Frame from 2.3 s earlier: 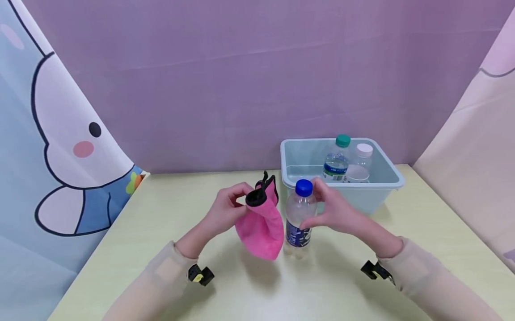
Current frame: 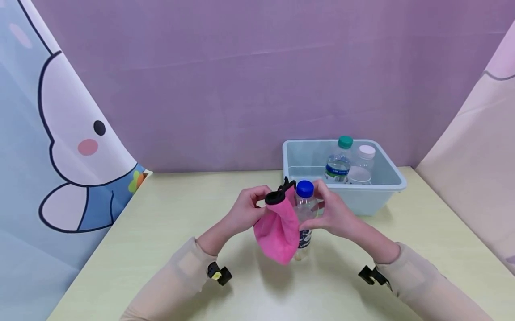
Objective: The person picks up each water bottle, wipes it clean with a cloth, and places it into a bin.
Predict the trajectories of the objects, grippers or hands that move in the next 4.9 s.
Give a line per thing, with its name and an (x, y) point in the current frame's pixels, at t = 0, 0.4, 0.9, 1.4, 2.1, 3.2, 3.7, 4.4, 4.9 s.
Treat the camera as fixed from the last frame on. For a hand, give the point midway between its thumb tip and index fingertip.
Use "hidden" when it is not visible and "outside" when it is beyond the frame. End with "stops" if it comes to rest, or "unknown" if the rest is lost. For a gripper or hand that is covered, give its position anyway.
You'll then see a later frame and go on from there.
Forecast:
pink cloth with black trim: (278, 226) (278, 240) (275, 246) (279, 227) (260, 224) (245, 230) (255, 227) (276, 226) (277, 242)
left hand: (274, 206) (276, 220) (276, 225) (277, 205) (254, 207) (238, 213) (248, 209) (274, 204) (276, 224)

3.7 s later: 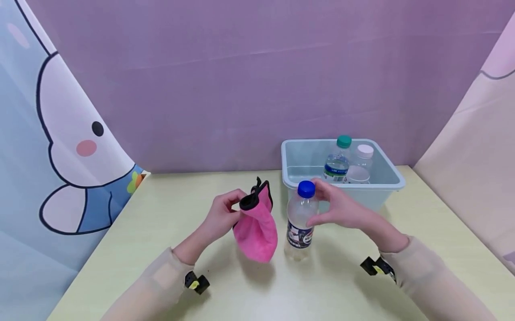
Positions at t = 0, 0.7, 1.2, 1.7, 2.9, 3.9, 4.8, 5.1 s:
pink cloth with black trim: (256, 226) (278, 225) (277, 241) (275, 249) (275, 246) (278, 228) (263, 232) (260, 230)
Pepsi bottle with blue cap: (301, 221) (305, 218) (302, 218) (301, 219) (301, 219) (305, 219) (306, 219) (314, 209)
left hand: (249, 208) (275, 203) (276, 223) (275, 227) (275, 226) (275, 206) (259, 210) (256, 208)
right hand: (301, 207) (300, 208) (301, 208) (301, 207) (300, 206) (300, 207) (308, 197) (320, 183)

